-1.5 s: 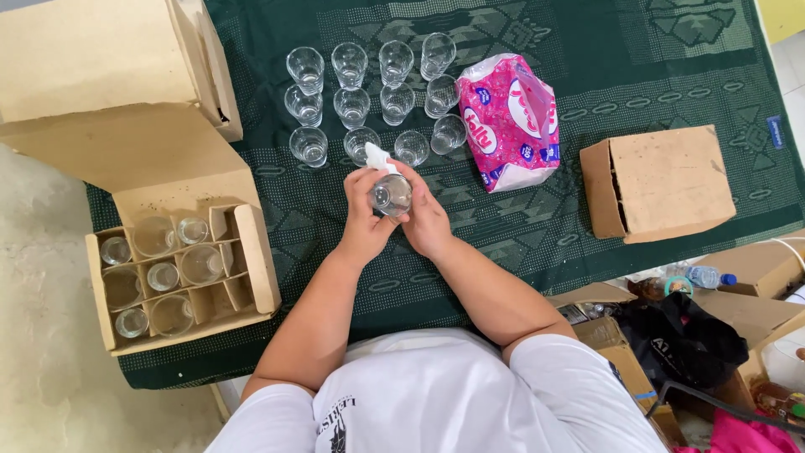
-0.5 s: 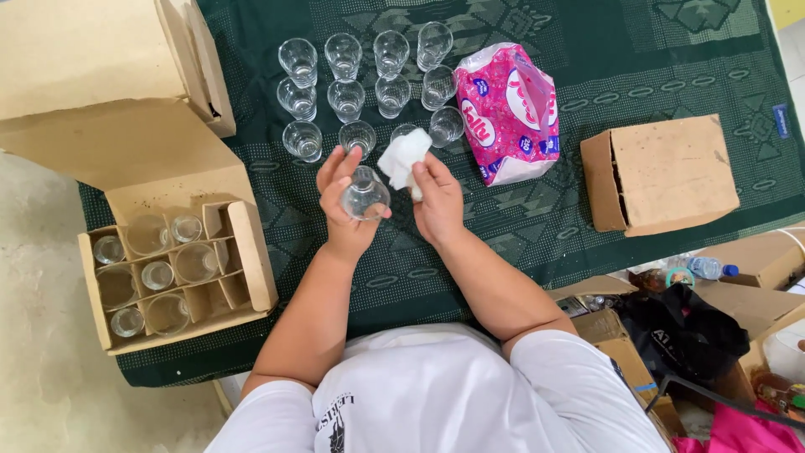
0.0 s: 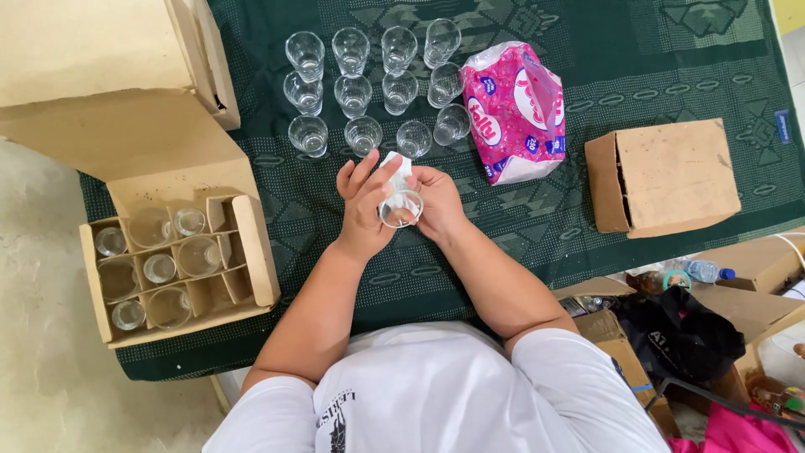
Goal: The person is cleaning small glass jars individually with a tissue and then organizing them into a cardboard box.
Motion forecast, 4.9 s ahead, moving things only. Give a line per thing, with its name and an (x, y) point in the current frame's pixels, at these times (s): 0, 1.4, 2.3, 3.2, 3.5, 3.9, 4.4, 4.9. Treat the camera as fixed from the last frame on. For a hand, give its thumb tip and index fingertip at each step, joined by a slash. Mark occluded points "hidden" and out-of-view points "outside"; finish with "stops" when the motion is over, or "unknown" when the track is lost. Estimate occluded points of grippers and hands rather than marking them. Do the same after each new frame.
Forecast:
small clear glass: (400, 206) (346, 182) (383, 187) (381, 178) (398, 202) (395, 197) (384, 186) (388, 193)
white tissue: (399, 180) (383, 206) (403, 178) (432, 147) (402, 153) (420, 168) (409, 162) (393, 193)
left hand: (417, 218)/(389, 188) (379, 196)/(326, 161) (400, 202)/(378, 168) (388, 200)/(375, 150) (410, 230)/(410, 182) (411, 228)/(407, 182) (407, 207)/(391, 170) (412, 218)/(399, 177)
right hand: (406, 178)/(402, 177) (386, 210)/(372, 202) (403, 208)/(395, 172) (449, 154)/(452, 139) (414, 174)/(423, 179) (452, 155)/(447, 151) (421, 185)/(424, 178) (392, 220)/(397, 158)

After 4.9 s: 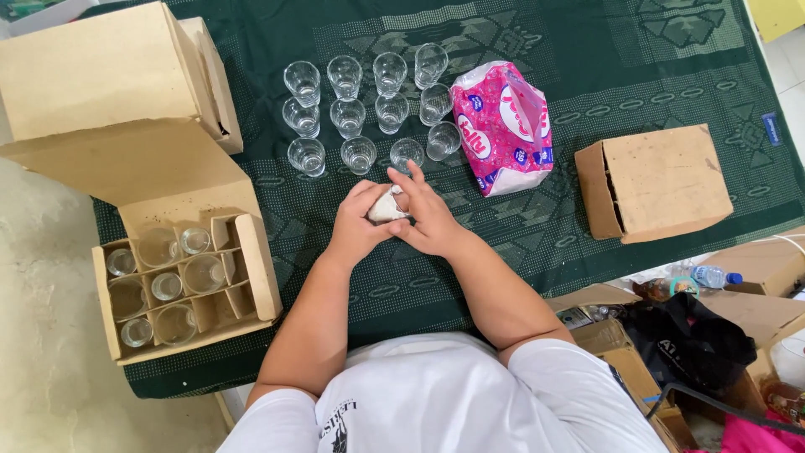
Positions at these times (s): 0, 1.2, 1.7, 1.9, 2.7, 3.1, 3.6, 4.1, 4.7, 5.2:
small clear glass: (385, 205) (391, 208) (387, 205) (389, 212) (393, 206) (374, 192) (394, 210) (386, 202) (367, 193) (390, 205)
white tissue: (389, 205) (404, 207) (391, 205) (394, 210) (416, 203) (426, 181) (409, 193) (390, 201) (394, 192) (403, 170)
left hand: (409, 228)/(395, 190) (406, 212)/(400, 184) (402, 208)/(390, 182) (404, 209)/(397, 183) (414, 220)/(397, 183) (399, 212)/(371, 167) (406, 240)/(402, 189) (408, 214)/(384, 178) (396, 202)/(363, 172) (413, 224)/(383, 181)
right hand: (389, 230)/(391, 172) (388, 218)/(410, 202) (383, 221)/(379, 189) (388, 212)/(380, 198) (406, 214)/(424, 198) (452, 156)/(449, 155) (429, 168)/(424, 162) (407, 178)/(389, 166) (394, 195)/(398, 159) (407, 178)/(412, 160)

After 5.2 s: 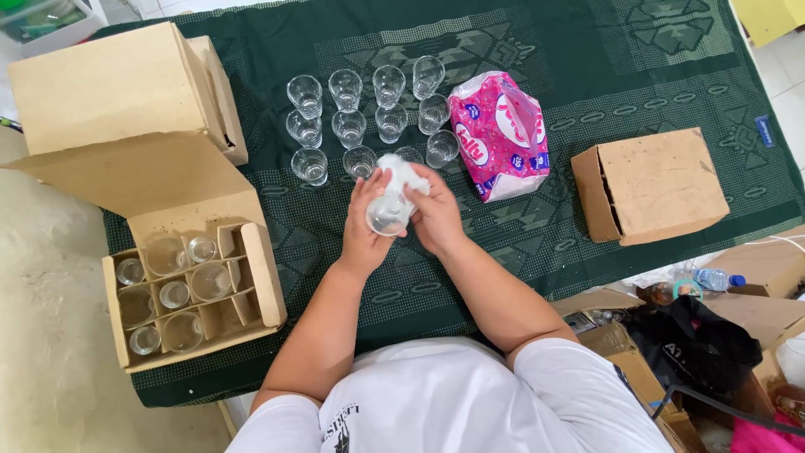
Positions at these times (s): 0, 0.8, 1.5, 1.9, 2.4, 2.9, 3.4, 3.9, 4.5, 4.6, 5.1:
small clear glass: (389, 213) (371, 198) (354, 202) (342, 193) (376, 208) (377, 209) (383, 201) (373, 204) (368, 212) (372, 208) (390, 218)
white tissue: (401, 179) (416, 172) (383, 206) (389, 192) (390, 200) (382, 209) (391, 202) (380, 204) (372, 212) (383, 205) (409, 192)
left hand: (411, 230)/(382, 189) (400, 215)/(359, 176) (363, 214)/(351, 179) (359, 204)/(326, 175) (399, 222)/(375, 190) (394, 221)/(376, 193) (394, 213)/(386, 197) (387, 214)/(364, 185) (338, 193)/(364, 199) (357, 198)/(367, 197) (376, 199)/(383, 206)
right hand: (406, 186)/(411, 169) (433, 177)/(434, 162) (389, 226)/(380, 221) (402, 212)/(397, 199) (397, 226)/(383, 228) (390, 227)/(402, 246) (401, 223)/(386, 220) (397, 215)/(387, 230) (371, 229)/(382, 231) (382, 221)/(384, 221) (414, 195)/(430, 199)

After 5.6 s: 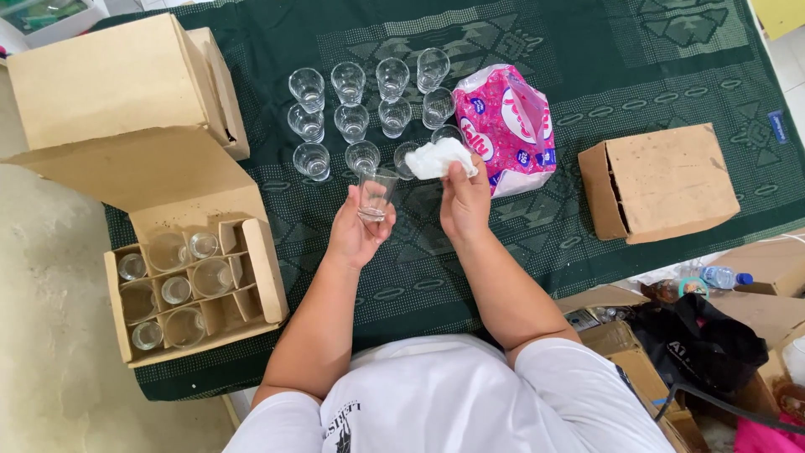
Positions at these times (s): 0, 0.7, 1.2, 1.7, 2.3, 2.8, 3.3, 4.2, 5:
small clear glass: (375, 196) (370, 199) (344, 177) (380, 204) (329, 192) (383, 201) (372, 196) (383, 201) (392, 199)
white tissue: (439, 159) (392, 187) (375, 197) (394, 185) (372, 204) (395, 181) (403, 174) (396, 204) (389, 173)
left hand: (348, 185)/(380, 189) (390, 209)/(364, 179) (335, 191)/(336, 162) (386, 203)/(371, 183) (307, 210)/(332, 179) (398, 213)/(372, 177) (394, 216)/(362, 176) (398, 214)/(373, 178) (408, 220)/(380, 179)
right hand: (455, 158)/(463, 163) (397, 210)/(391, 187) (398, 207)/(372, 201) (401, 210)/(396, 190) (391, 218)/(376, 202) (394, 192)/(398, 190) (415, 178)/(416, 175) (398, 208)/(389, 186) (410, 207)/(402, 180)

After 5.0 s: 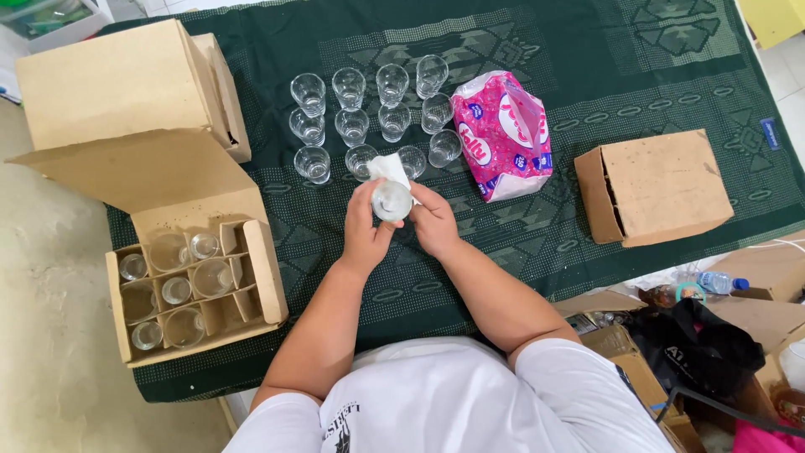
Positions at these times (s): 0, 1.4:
small clear glass: (391, 201) (347, 187)
white tissue: (389, 176) (377, 216)
left hand: (407, 223)/(379, 181) (364, 197)/(337, 168)
right hand: (409, 210)/(402, 183) (396, 233)/(376, 217)

